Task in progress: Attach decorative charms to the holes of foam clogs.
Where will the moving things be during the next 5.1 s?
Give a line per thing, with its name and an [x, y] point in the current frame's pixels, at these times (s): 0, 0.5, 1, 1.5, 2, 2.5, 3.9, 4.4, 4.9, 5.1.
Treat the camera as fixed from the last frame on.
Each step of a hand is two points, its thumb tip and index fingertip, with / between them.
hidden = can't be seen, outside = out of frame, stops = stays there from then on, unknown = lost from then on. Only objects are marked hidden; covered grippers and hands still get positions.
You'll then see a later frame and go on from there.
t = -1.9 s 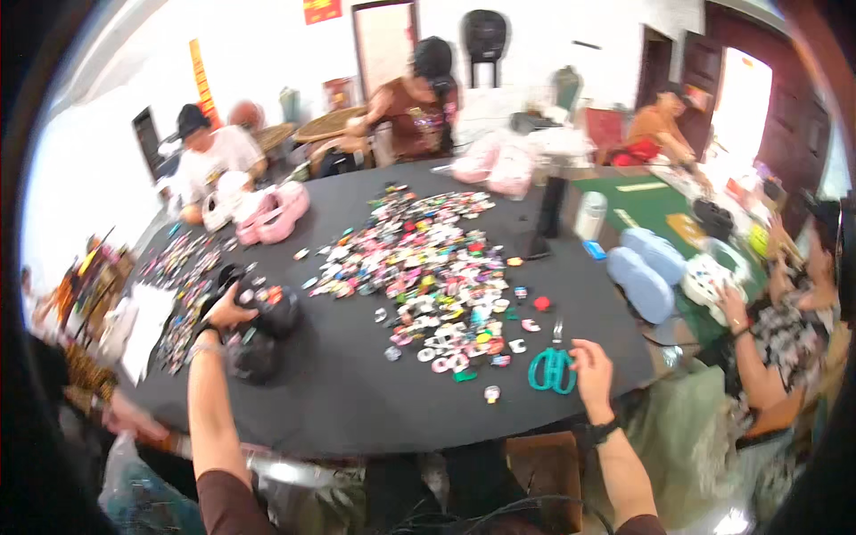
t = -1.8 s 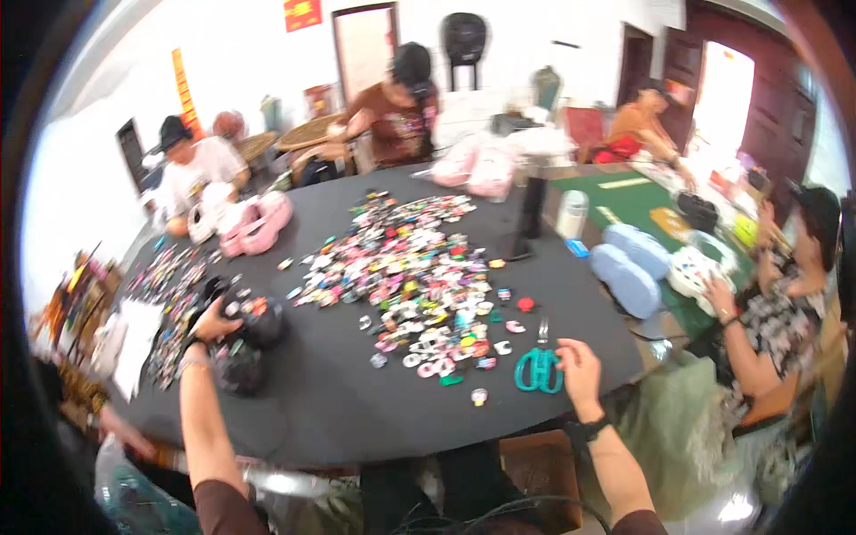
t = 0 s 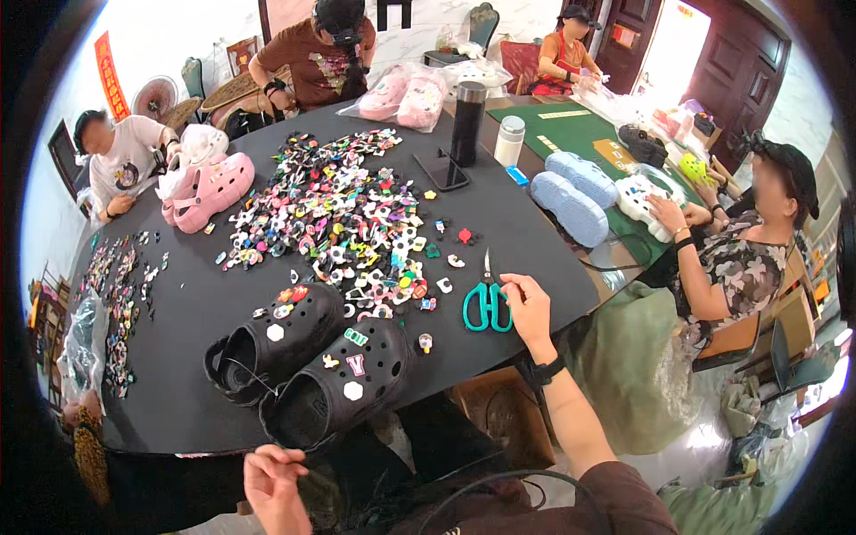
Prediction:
black clog with green GOLF charm: [337, 383] [337, 383] [337, 383] [337, 383] [337, 383] [314, 407] stops
left hand: [285, 475]/[281, 471] [337, 474]/[328, 475] [289, 475]/[301, 468] [298, 470]/[289, 470] [306, 438]/[243, 416] [275, 453]/[235, 427] [333, 437]/[297, 426] stops
right hand: [510, 286]/[503, 278] [514, 285]/[508, 277] [511, 287]/[506, 278] [452, 361]/[443, 352] [401, 384]/[420, 336] [375, 408]/[382, 360] unknown

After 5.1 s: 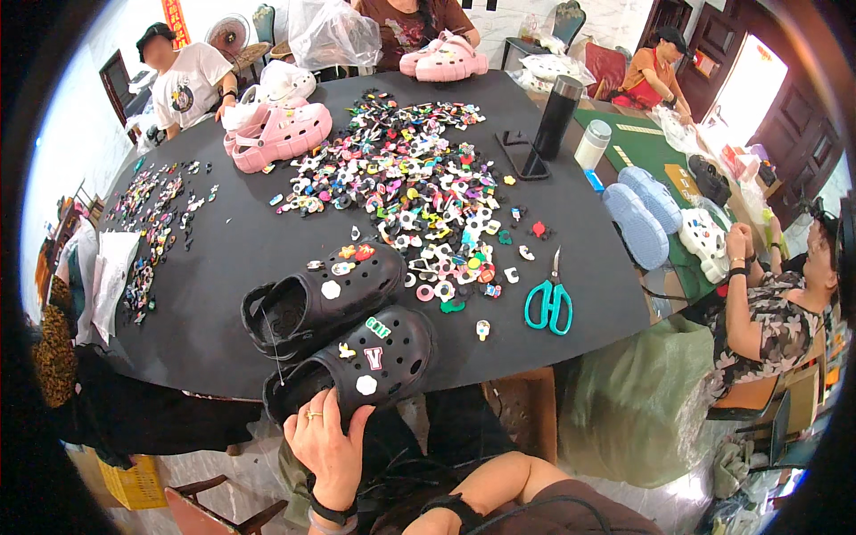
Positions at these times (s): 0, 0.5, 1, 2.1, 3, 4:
small pink charm: hidden hidden hidden [447, 275] [443, 355] [410, 386]
left hand: [367, 407]/[333, 391] [369, 407]/[339, 399] [385, 404]/[358, 404] [383, 406]/[355, 409] [386, 391]/[350, 360] [392, 375]/[392, 375]
right hand: outside [396, 444]/[394, 438] [489, 261]/[484, 250] [459, 277]/[450, 270] [450, 361]/[442, 343] [420, 382]/[420, 374]

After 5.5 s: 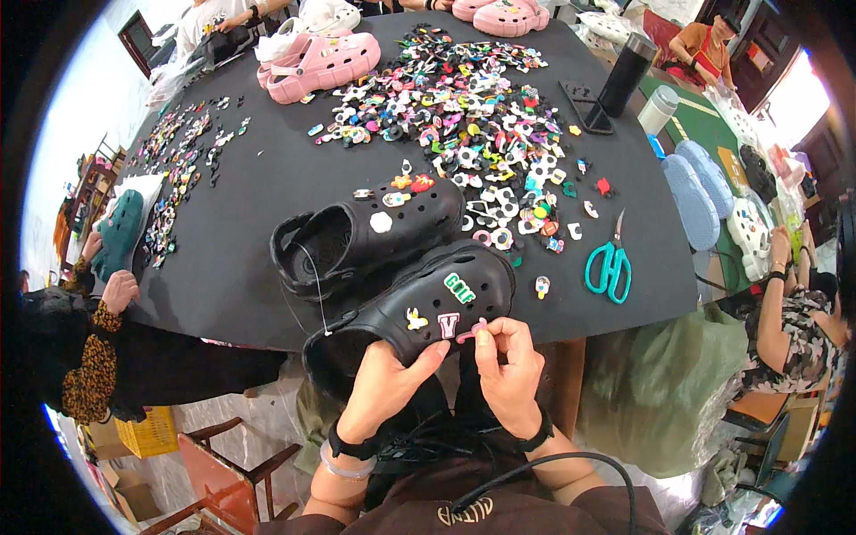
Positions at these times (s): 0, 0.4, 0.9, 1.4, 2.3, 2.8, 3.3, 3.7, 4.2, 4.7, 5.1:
black clog with green GOLF charm: [412, 314] [410, 315] [417, 322] [415, 328] [411, 315] [409, 319] [416, 316] [418, 325] [428, 310] [495, 286] [521, 290]
black clog with orange and red charms: [369, 235] [369, 235] [369, 235] [369, 235] [369, 235] [369, 235] [369, 235] [369, 235] [379, 230] [402, 275] [409, 283]
small pink charm: [469, 333] [472, 330] [470, 339] [460, 340] [458, 331] [524, 289] [538, 227] hidden hidden hidden hidden
left hand: [443, 347]/[437, 330] [443, 350]/[437, 330] [446, 358]/[434, 320] [449, 361]/[433, 311] [432, 344]/[430, 331] [445, 355]/[436, 322] [451, 346]/[444, 326] [449, 337]/[438, 326] [365, 306]/[342, 271] [430, 359]/[417, 339] [343, 324]/[326, 293]
right hand: [476, 332]/[486, 328] [477, 329]/[513, 292] [470, 339]/[506, 261] [467, 327]/[501, 252] [468, 328]/[473, 321] [536, 270]/[530, 268] [551, 254]/[556, 224] [511, 326]/[511, 303] [433, 391]/[431, 362] [524, 341]/[547, 302] [504, 364]/[516, 329]

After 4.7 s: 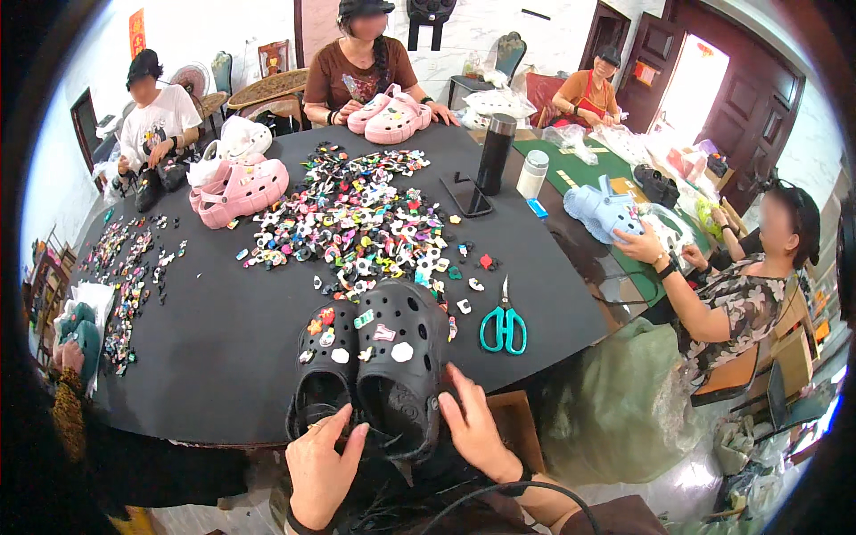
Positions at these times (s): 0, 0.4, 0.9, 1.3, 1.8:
black clog with green GOLF charm: [399, 364] [415, 362] [447, 358] [490, 353] [622, 372]
black clog with orange and red charms: [325, 368] [332, 374] [372, 373] [426, 376] [578, 357]
left hand: [358, 428]/[345, 415] [286, 412]/[269, 390] [368, 456]/[336, 398] [451, 511]/[439, 477] [476, 451]/[475, 408]
right hand: [437, 403]/[450, 368] [418, 421]/[419, 392] [383, 451]/[429, 401] [430, 466]/[442, 427] [570, 421]/[585, 390]

